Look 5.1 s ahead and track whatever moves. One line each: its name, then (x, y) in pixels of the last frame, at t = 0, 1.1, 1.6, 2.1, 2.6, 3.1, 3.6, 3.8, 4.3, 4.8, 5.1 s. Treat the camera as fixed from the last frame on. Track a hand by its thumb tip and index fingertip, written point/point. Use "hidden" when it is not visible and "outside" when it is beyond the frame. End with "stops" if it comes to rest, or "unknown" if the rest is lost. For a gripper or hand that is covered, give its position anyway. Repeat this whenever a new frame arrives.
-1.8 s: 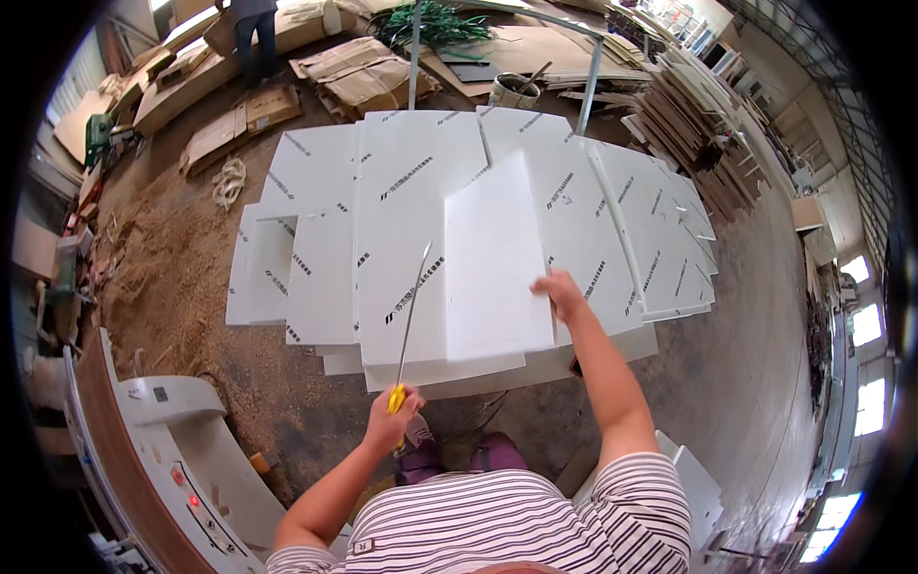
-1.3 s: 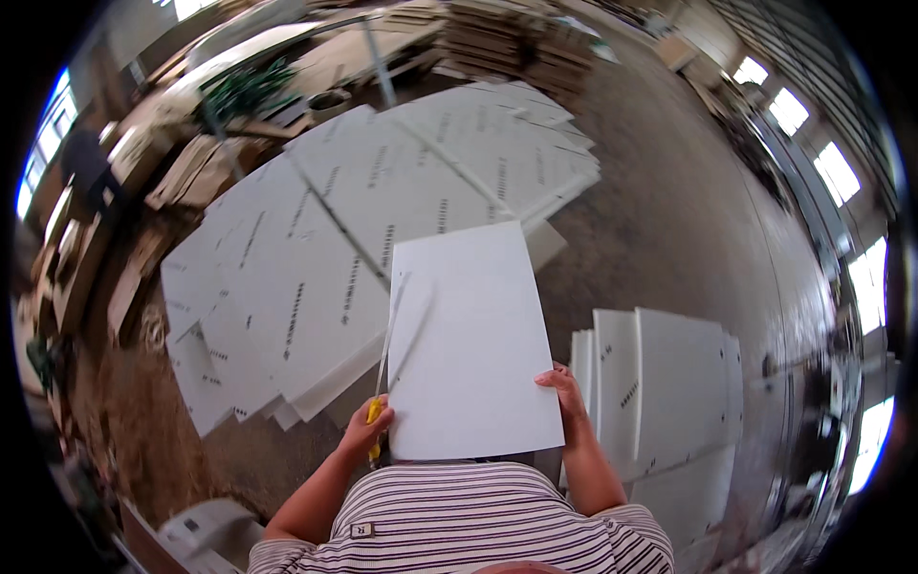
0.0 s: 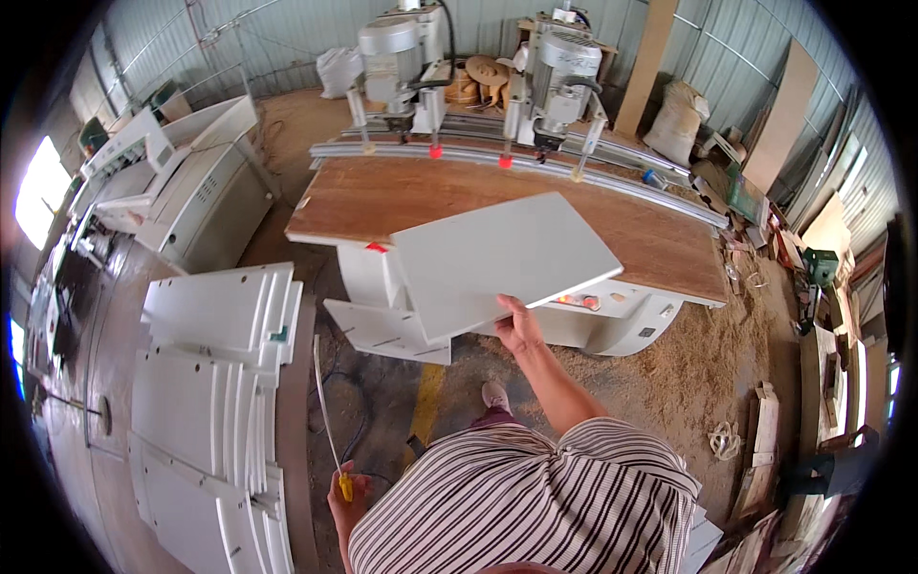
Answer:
small white panel: (495, 261) (561, 217) (560, 216) (561, 218) (561, 214) (558, 217) (553, 214) (527, 207) (511, 204) (494, 201) (495, 201)
yellow air blow gun with long nozzle and hose: (346, 485) (418, 371) (414, 365) (435, 357) (412, 346) (459, 336) (447, 359) (450, 359) (428, 369) (416, 366) (420, 366)
left hand: (353, 475)/(352, 466) (433, 373)/(429, 363) (427, 367)/(425, 361) (451, 362)/(447, 349) (428, 345)/(427, 340) (476, 337)/(474, 335) (460, 358)/(459, 356) (462, 357)/(462, 355) (451, 377)/(443, 365) (429, 367)/(428, 363) (433, 365)/(432, 360)
right hand: (501, 297)/(501, 292) (563, 246)/(558, 256) (563, 244)/(557, 254) (561, 246)/(554, 256) (593, 260)/(604, 250) (597, 266)/(610, 243) (590, 262)/(604, 240) (558, 256)/(574, 234) unknown

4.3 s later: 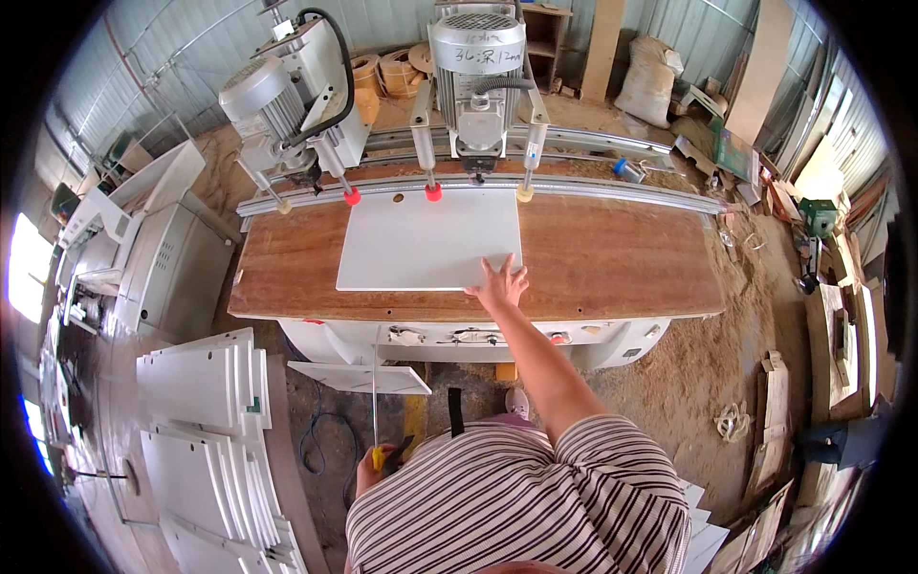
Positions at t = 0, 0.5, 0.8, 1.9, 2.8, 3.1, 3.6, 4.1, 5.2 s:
small white panel: (452, 239) (428, 242) (429, 242) (432, 238) (418, 250) (391, 255) (359, 316) (280, 462) outside
yellow air blow gun with long nozzle and hose: (377, 458) (369, 449) (370, 451) (382, 445) (380, 416) (408, 351) (383, 394) (332, 525) outside
left hand: (401, 463)/(393, 449) (382, 448)/(380, 443) (384, 450)/(382, 444) (389, 441)/(393, 434) (395, 408)/(393, 403) (423, 344)/(423, 348) (399, 384)/(399, 388) (335, 517)/(339, 509) outside

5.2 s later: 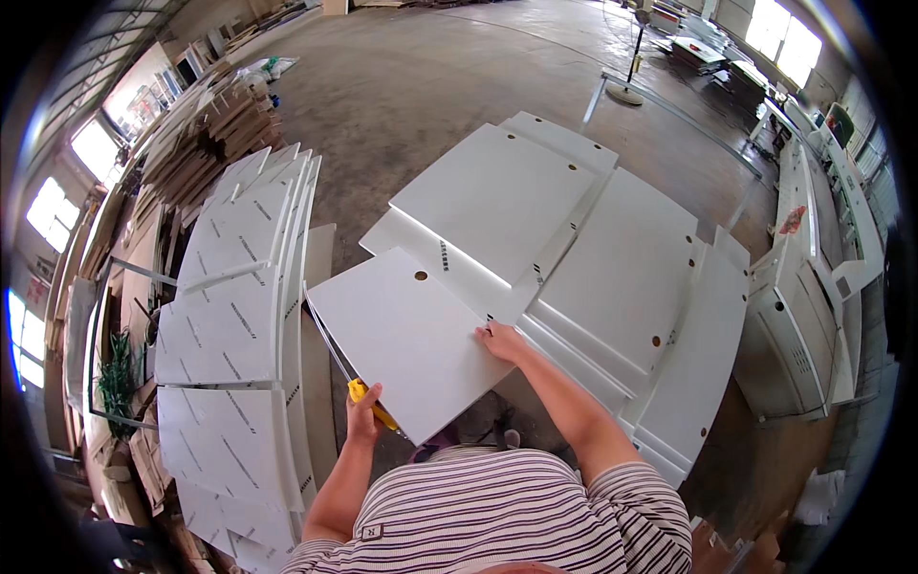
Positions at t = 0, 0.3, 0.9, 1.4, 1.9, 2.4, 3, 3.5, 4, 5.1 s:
small white panel: (409, 342) (397, 292) (450, 236) (460, 234) (451, 236) stops
yellow air blow gun with long nozzle and hose: (359, 390) (369, 342) (420, 282) (411, 334) (324, 302) (256, 396) (454, 402) (403, 473) (355, 533) (333, 521)
left hand: (380, 386)/(375, 375) (386, 338)/(377, 332) (440, 282)/(433, 277) (423, 336)/(424, 330) (330, 296)/(334, 276) (211, 359)/(231, 320) (396, 538)/(402, 544) (383, 529)/(390, 531) (353, 528)/(360, 528) (335, 508)/(330, 518)
right hand: (477, 330)/(488, 332) (453, 307)/(463, 289) (467, 283)/(480, 264) (486, 322)/(489, 290) (393, 354)/(377, 329) (319, 354)/(319, 356) (470, 404)/(488, 400) (468, 398)/(480, 399) (371, 374)/(374, 371) (275, 401)/(279, 393)

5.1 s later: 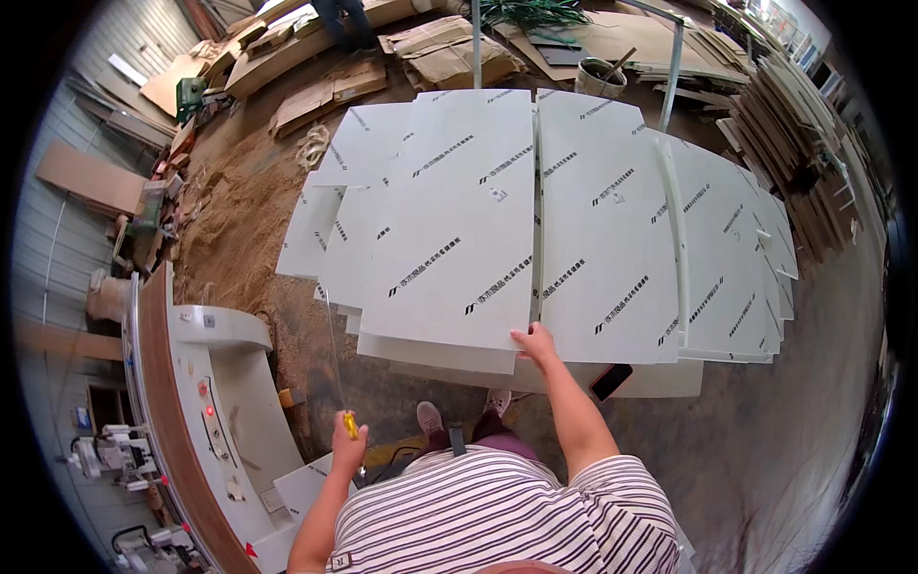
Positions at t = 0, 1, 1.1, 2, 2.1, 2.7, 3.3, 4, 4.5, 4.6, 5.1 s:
large white panel: (456, 222) (378, 260) (370, 265) (262, 430) (251, 430) (195, 399) (186, 395) (196, 399) (186, 381) (188, 380) (180, 376)
yellow air blow gun with long nozzle and hose: (350, 423) (313, 423) (303, 425) (205, 565) (211, 567) (239, 552) (261, 520) (232, 500) (238, 478) (239, 474) (257, 494)
left hand: (366, 430)/(354, 418) (353, 428)/(322, 410) (342, 430)/(315, 411) (208, 553)/(209, 555) (213, 555)/(215, 557) (231, 541)/(238, 542) (261, 514)/(259, 520) (229, 493)/(234, 501) (233, 470)/(240, 474) (235, 467)/(241, 471) (251, 485)/(257, 491)
right hand: (513, 335)/(523, 335) (416, 363)/(428, 361) (433, 358)/(440, 364) (376, 364)/(368, 369) (363, 365)/(354, 370) (257, 338)/(255, 355) (217, 360)/(221, 368) (200, 358)/(208, 366) (187, 337)/(198, 347) (189, 335)/(200, 344) (186, 342)/(189, 351)

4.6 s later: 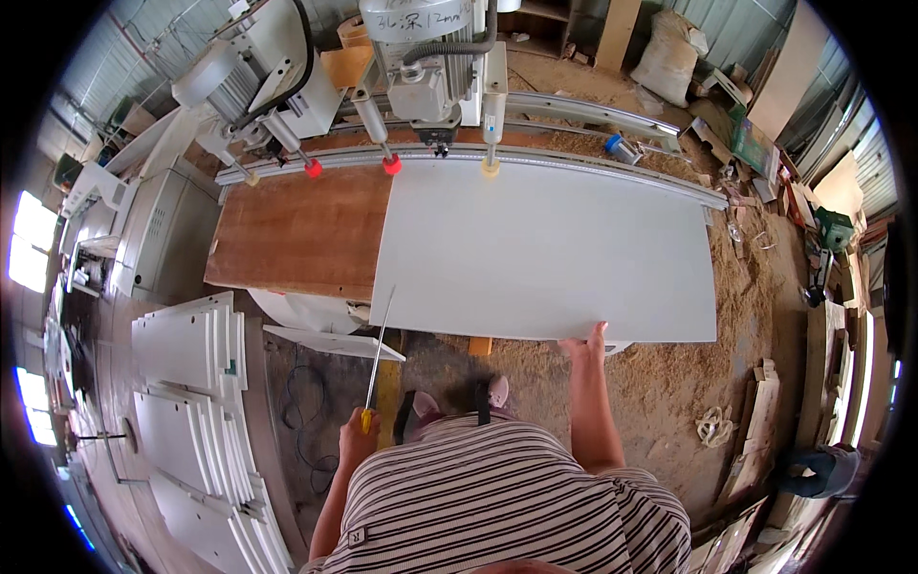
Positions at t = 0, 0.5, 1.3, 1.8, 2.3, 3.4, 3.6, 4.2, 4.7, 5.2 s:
large white panel: (549, 251) (558, 245) (562, 254) (559, 251) (551, 250) (482, 251) (428, 250) (354, 234) stops
yellow air blow gun with long nozzle and hose: (367, 419) (337, 438) (336, 419) (329, 416) (317, 438) (350, 411) (335, 425) (300, 455) (308, 444) (313, 443)
left hand: (377, 418)/(372, 418) (350, 437)/(342, 433) (350, 421)/(349, 421) (342, 413)/(346, 418) (327, 432)/(333, 433) (364, 408)/(368, 411) (349, 423)/(355, 423) (314, 450)/(319, 448) (320, 441)/(326, 437) (328, 442)/(330, 443)
right hand: (604, 322)/(585, 321) (598, 313)/(584, 303) (548, 307)/(533, 305) (565, 314)/(550, 319) (645, 314)/(636, 316) (569, 325)/(561, 325) (483, 319)/(476, 319) (378, 298)/(372, 302) (372, 301)/(366, 307) (380, 317)/(377, 326)

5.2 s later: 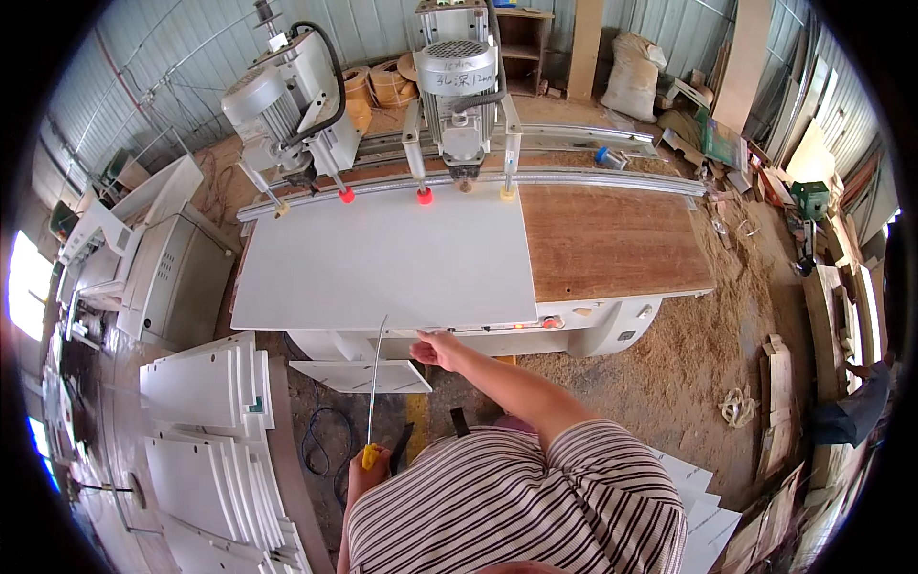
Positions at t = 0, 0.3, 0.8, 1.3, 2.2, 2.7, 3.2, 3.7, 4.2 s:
large white panel: (384, 258) (384, 258) (384, 258) (390, 271) (404, 307) (366, 325) (279, 351) (218, 372) (204, 385)
yellow air blow gun with long nozzle and hose: (369, 455) (376, 450) (377, 441) (405, 418) (340, 372) (317, 407) (255, 435) (247, 439) (261, 444)
left hand: (386, 451)/(388, 453) (391, 447)/(395, 454) (391, 440)/(394, 446) (423, 417)/(422, 423) (345, 359)/(348, 365) (325, 394)/(328, 398) (257, 421)/(259, 423) (248, 428)/(252, 432) (263, 437)/(267, 442)
right hand: (420, 330)/(417, 340) (494, 358)/(492, 364) (536, 341)/(531, 350) (529, 301)/(523, 308) (516, 321)/(518, 330) (557, 281)/(561, 292) (368, 268)/(387, 271) (262, 344)/(270, 341) (254, 370)/(260, 372)

